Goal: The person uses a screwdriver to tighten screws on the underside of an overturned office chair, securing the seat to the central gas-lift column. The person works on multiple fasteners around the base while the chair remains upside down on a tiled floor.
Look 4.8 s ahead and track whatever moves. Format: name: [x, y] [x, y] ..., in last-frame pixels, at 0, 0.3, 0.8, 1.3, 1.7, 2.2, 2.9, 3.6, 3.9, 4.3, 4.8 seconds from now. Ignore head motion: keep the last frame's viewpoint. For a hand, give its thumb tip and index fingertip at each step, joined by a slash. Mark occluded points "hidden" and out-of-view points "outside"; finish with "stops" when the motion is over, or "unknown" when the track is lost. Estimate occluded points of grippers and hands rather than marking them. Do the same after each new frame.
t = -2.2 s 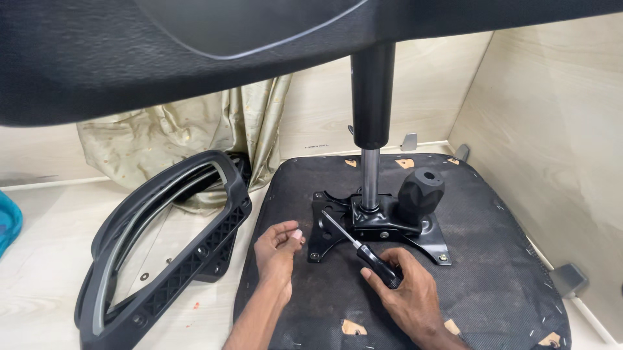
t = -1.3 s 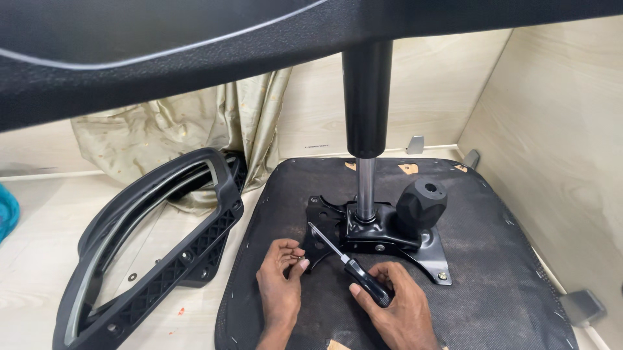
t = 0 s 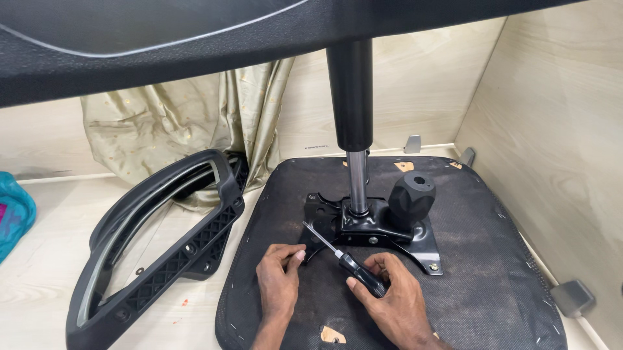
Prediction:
black-handled screwdriver: [348, 262] [358, 255] [333, 203] [301, 207] [298, 211] [293, 211] [291, 210] [291, 212] [290, 212] [279, 216] [281, 220]
right hand: [351, 284]/[366, 271] [357, 270]/[372, 255] [327, 196]/[345, 149] [286, 199]/[292, 151] [280, 205]/[285, 157] [278, 181]/[273, 142] [282, 186]/[274, 162] [290, 197]/[279, 166] [282, 200]/[272, 168] [270, 210]/[255, 182] [261, 210]/[262, 178]

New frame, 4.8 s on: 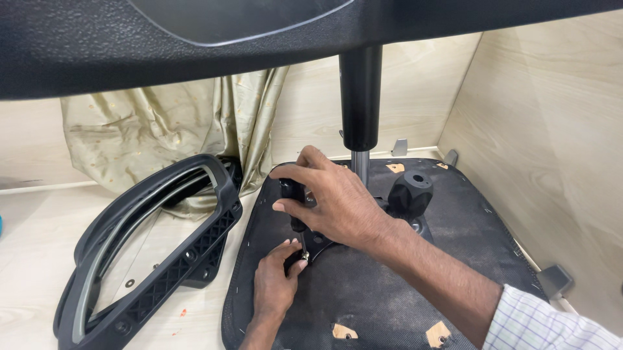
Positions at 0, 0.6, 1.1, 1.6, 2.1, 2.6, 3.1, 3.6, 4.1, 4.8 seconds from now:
right hand: [278, 210]/[277, 178] [292, 192]/[280, 166] [295, 180]/[274, 158] [300, 177]/[281, 159] [307, 185]/[289, 163] [292, 197]/[278, 168] [299, 186]/[293, 159] [305, 186]/[286, 165] [294, 186]/[287, 168] [292, 188]/[285, 172]

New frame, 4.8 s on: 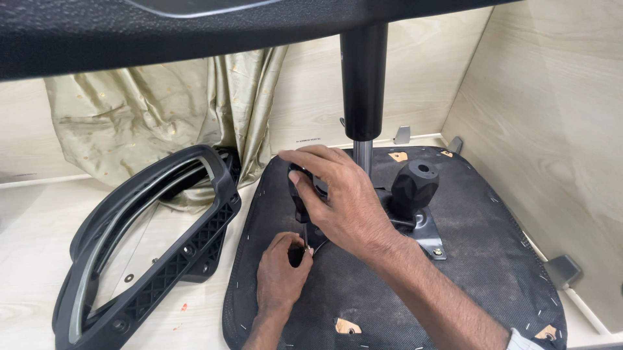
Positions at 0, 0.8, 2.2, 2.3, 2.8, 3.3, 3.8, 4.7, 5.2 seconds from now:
left hand: [310, 251]/[302, 247] [310, 252]/[301, 247] [290, 248]/[282, 233] [290, 248]/[282, 232] stops
right hand: [294, 179]/[286, 163] [300, 177]/[294, 160] [296, 172]/[290, 149] [296, 174]/[288, 152] [294, 172]/[290, 159] [296, 177]/[290, 161] [295, 183]/[295, 168] stops

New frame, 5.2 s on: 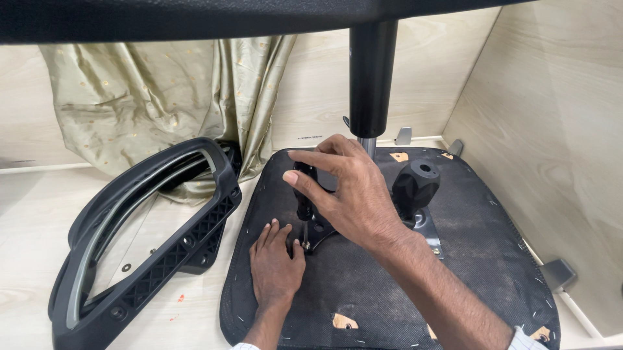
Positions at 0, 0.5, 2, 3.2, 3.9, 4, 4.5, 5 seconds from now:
right hand: [293, 180]/[298, 159] [293, 176]/[297, 160] [294, 170]/[289, 156] [295, 178]/[296, 159] [299, 169]/[295, 154] [299, 173]/[299, 154] [294, 177]/[293, 160] [292, 172]/[291, 163]

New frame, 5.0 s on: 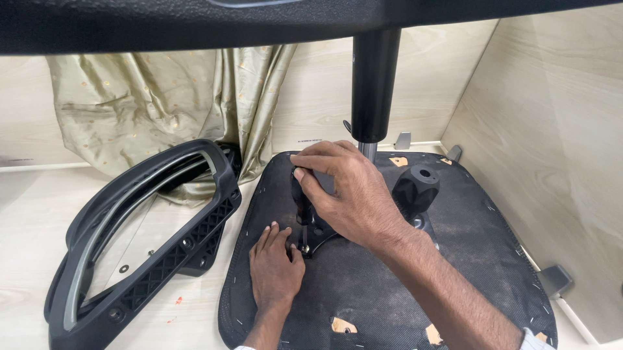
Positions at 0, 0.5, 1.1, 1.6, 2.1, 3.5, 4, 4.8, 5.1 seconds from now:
black-handled screwdriver: [304, 210] [302, 210] [305, 209] [307, 206] [319, 206] [316, 206] [320, 204] [312, 209] [315, 210]
small metal screw: [306, 250] [305, 249] [306, 248] [311, 247] [318, 250] stops
left hand: [291, 247]/[286, 232] [291, 248]/[286, 233] [303, 251]/[299, 236] [309, 251]/[302, 243] [297, 267]/[280, 240] [331, 240]/[302, 221] [333, 188]/[310, 182] [322, 195]/[301, 184] [325, 199]/[301, 171]
right hand: [297, 174]/[295, 164] [295, 179]/[292, 163] [300, 174]/[296, 160] [305, 170]/[300, 156] [318, 171]/[311, 153] [303, 173]/[302, 158] [309, 176]/[308, 162] [303, 167]/[300, 159] [299, 180]/[302, 166]

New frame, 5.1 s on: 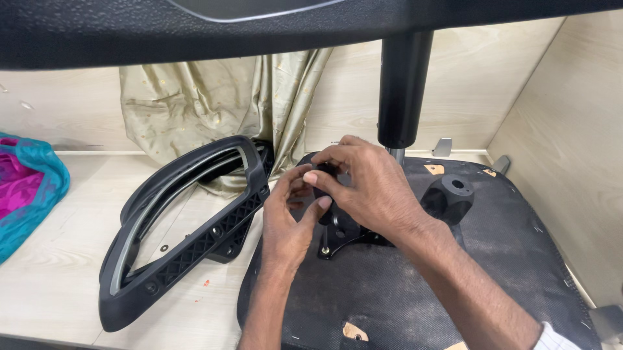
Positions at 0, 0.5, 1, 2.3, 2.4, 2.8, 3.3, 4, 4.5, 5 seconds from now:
left hand: [336, 201]/[317, 172] [330, 199]/[319, 185] [343, 205]/[320, 187] [313, 244]/[299, 226] [315, 243]/[299, 225] unknown
right hand: [311, 180]/[316, 167] [316, 174]/[311, 161] [309, 192]/[326, 169] [320, 176]/[311, 156] [311, 178]/[306, 157] [311, 187]/[313, 169] [315, 182]/[314, 168] [320, 178]/[310, 166] [320, 181]/[315, 169] [316, 186]/[316, 171]

